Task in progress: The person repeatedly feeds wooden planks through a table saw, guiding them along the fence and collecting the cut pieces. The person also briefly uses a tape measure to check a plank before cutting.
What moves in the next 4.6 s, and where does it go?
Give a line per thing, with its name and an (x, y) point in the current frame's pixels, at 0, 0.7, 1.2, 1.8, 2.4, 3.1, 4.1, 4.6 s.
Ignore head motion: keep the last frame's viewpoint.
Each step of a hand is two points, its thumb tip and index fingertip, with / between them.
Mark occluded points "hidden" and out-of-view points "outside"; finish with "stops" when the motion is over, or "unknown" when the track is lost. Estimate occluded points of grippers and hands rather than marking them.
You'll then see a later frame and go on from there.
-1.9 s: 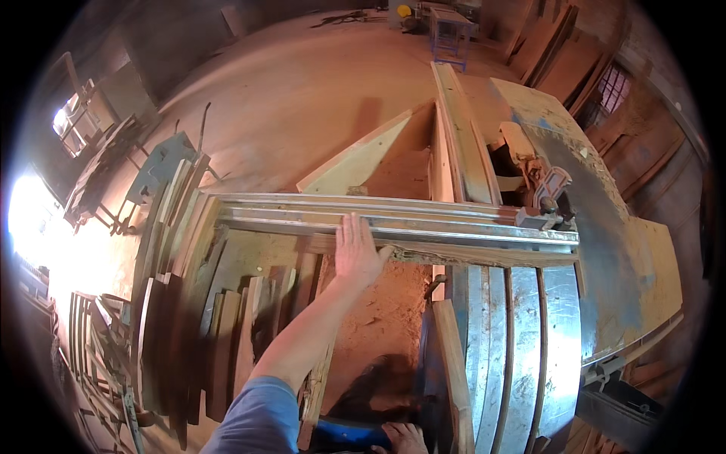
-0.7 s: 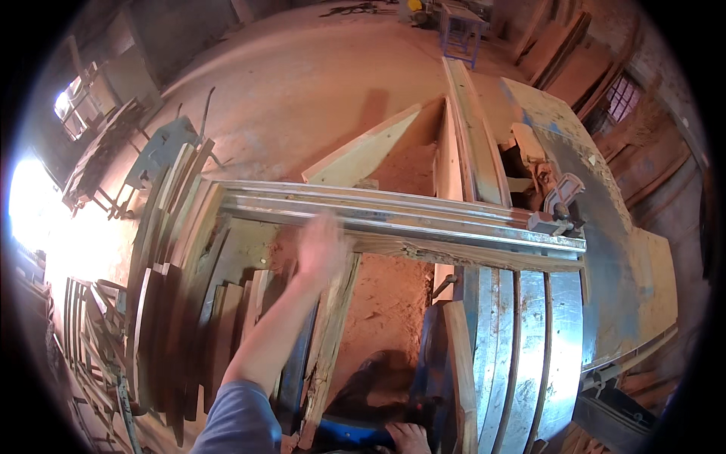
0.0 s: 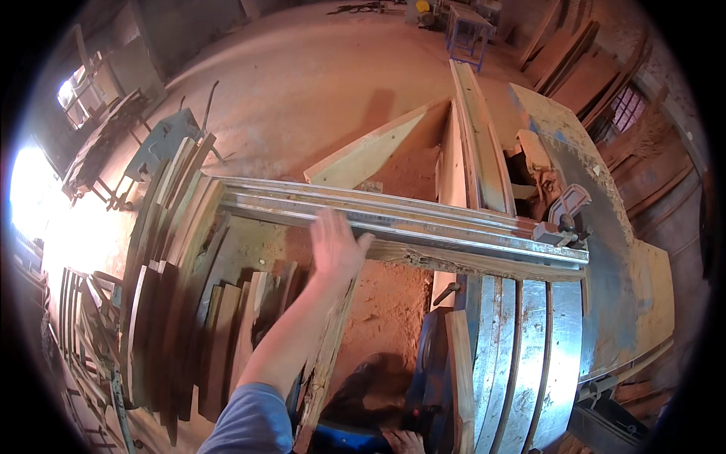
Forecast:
rough wooden plank: (448, 259) (451, 260) (455, 260) (477, 259) (483, 262) (529, 283) (539, 286) (533, 280)
left hand: (363, 236)/(337, 212) (403, 260)/(408, 239) (393, 260)/(377, 222) (399, 258)/(407, 236) (408, 258)/(415, 240) (502, 289)/(508, 272) (448, 255)/(443, 266) (434, 248)/(431, 254)
right hand: outside/(385, 431) outside/(386, 431) outside/(387, 432) (361, 451)/(372, 429) (360, 450)/(372, 430) (362, 453)/(374, 432) (365, 450)/(374, 428) (360, 448)/(369, 426)

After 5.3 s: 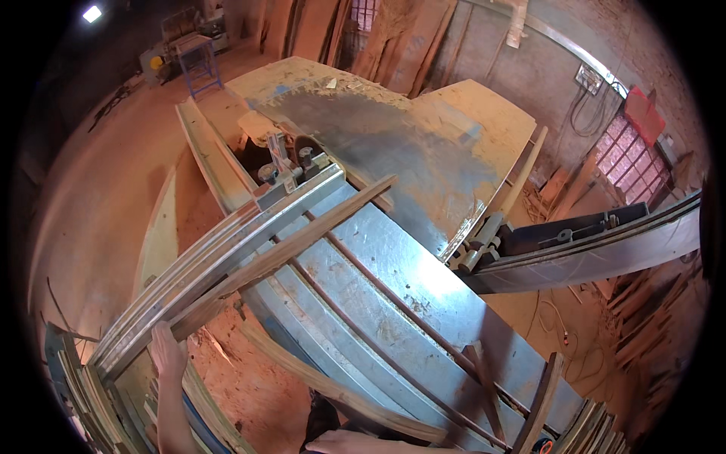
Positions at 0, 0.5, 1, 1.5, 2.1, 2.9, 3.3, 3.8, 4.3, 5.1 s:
rough wooden plank: (284, 252) (276, 245) (277, 246) (255, 251) (265, 245) (264, 245) (252, 252) (253, 251) (255, 252) (275, 259)
sliding saw table with metal fence: (357, 301) (357, 301) (357, 301) (344, 289) (352, 282) (351, 284) (351, 288) (355, 284) (352, 286) (364, 285)
left hand: (181, 341)/(169, 324) (180, 340)/(170, 322) (270, 264)/(265, 243) (267, 253)/(254, 234) (274, 248)/(248, 218) (272, 249)/(246, 222) (272, 249)/(244, 221) (274, 251)/(248, 220) (276, 248)/(267, 230) (287, 265)/(287, 250)
right hand: outside/(312, 446) (389, 348)/(396, 323) (389, 352)/(396, 325) (394, 353)/(400, 326) (385, 357)/(396, 324) stops

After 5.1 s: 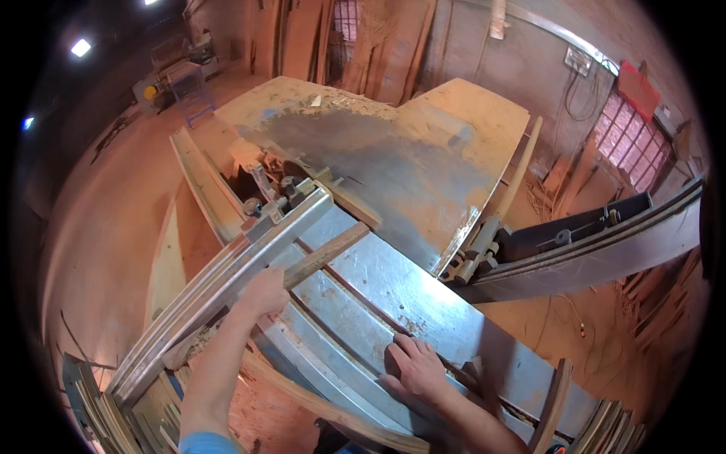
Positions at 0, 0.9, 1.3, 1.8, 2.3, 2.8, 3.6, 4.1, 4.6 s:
rough wooden plank: (270, 288) (248, 218) (294, 263) (300, 272) (307, 248) (305, 249) (306, 245) (298, 236) (301, 233)
left hand: (283, 292)/(282, 277) (164, 222)/(173, 220) (265, 275)/(274, 277) (284, 302)/(268, 287) (291, 275)/(277, 263) (228, 317)/(202, 306) (272, 283)/(267, 268) (270, 277)/(238, 253) (268, 277)/(238, 254)
right hand: (386, 376)/(393, 348) (381, 374)/(390, 344) (386, 375)/(393, 345) (393, 374)/(399, 345) (400, 375)/(404, 344) (398, 374)/(403, 344) (399, 373)/(403, 344) (391, 375)/(396, 346) (389, 375)/(394, 346)

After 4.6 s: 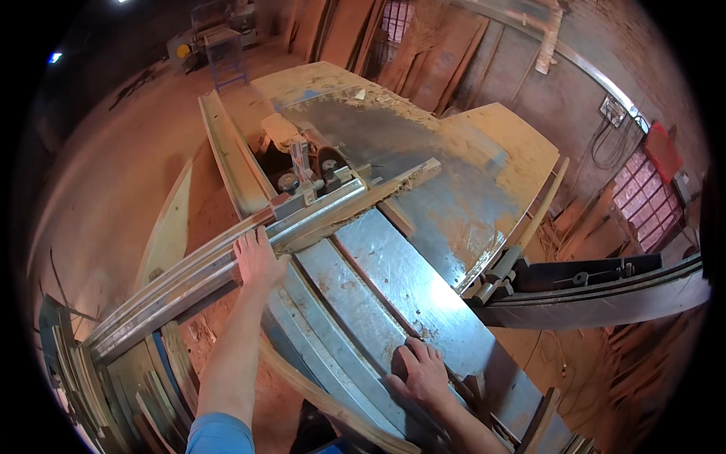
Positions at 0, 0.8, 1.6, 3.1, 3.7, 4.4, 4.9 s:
rough wooden plank: (335, 220) (329, 218) (322, 215) (292, 233) (295, 231) (290, 240) (283, 245)
short jagged wood offcut: hidden hidden hidden (433, 195) (379, 160) (483, 259) (461, 268)
left hand: (287, 258)/(261, 227) (288, 254)/(260, 226) (283, 253)/(258, 225) (262, 269)/(263, 253) (261, 268)/(265, 251) (259, 264)/(260, 246) (268, 263)/(264, 248)
right hand: (392, 378)/(403, 349) (393, 374)/(403, 348) (394, 366)/(402, 338) (453, 214)/(457, 197) (398, 170)/(404, 161) (489, 289)/(499, 292) (458, 285)/(476, 274)

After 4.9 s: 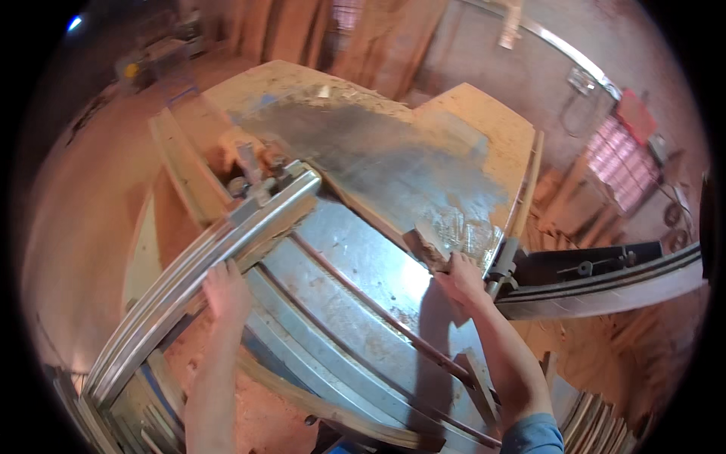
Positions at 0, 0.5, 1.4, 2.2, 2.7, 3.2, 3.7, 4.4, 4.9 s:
rough wooden plank: (247, 259) (253, 281) outside outside hidden hidden hidden hidden hidden
short jagged wood offcut: (437, 253) (448, 271) outside outside hidden hidden hidden hidden hidden
sliding saw table with metal fence: (340, 306) (353, 343) stops
left hand: (236, 280)/(229, 265) (246, 300)/(243, 297) outside/(505, 452) outside unknown
right hand: (436, 271)/(454, 258) (436, 281)/(446, 268) outside outside outside outside outside outside outside

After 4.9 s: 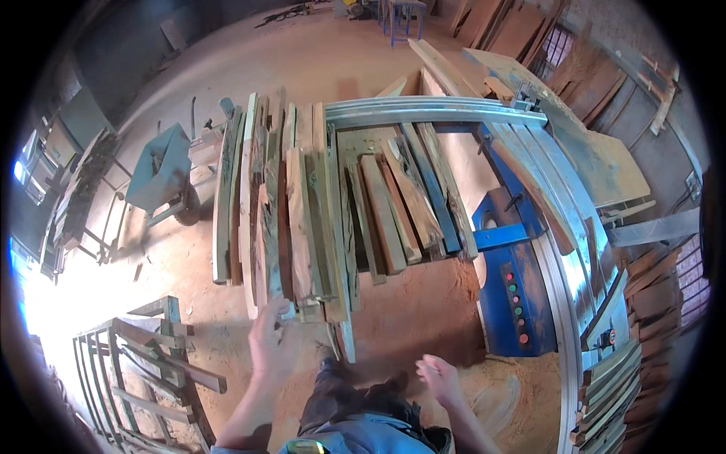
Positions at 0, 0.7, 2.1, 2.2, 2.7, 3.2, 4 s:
long bark-edged plank: hidden hidden (413, 228) (425, 219) (449, 205) (444, 181) (441, 182)
long smooth wooden strip: (339, 238) (343, 224) (350, 207) (358, 200) (367, 196) (383, 197) (383, 197)
wide weathered plank: (302, 225) (302, 225) (302, 225) (302, 225) (302, 225) (336, 242) (363, 215)
left hand: (289, 322)/(282, 301) (326, 331)/(335, 331) (366, 296)/(374, 296) (391, 295)/(388, 295) (414, 293)/(388, 278) (366, 312)/(358, 310) (373, 266)/(393, 270)
right hand: (422, 368)/(422, 359) (342, 330)/(335, 338) (446, 328)/(446, 329) (459, 322)/(458, 323) (491, 286)/(487, 288) (479, 252)/(477, 257) (476, 256)/(475, 260)

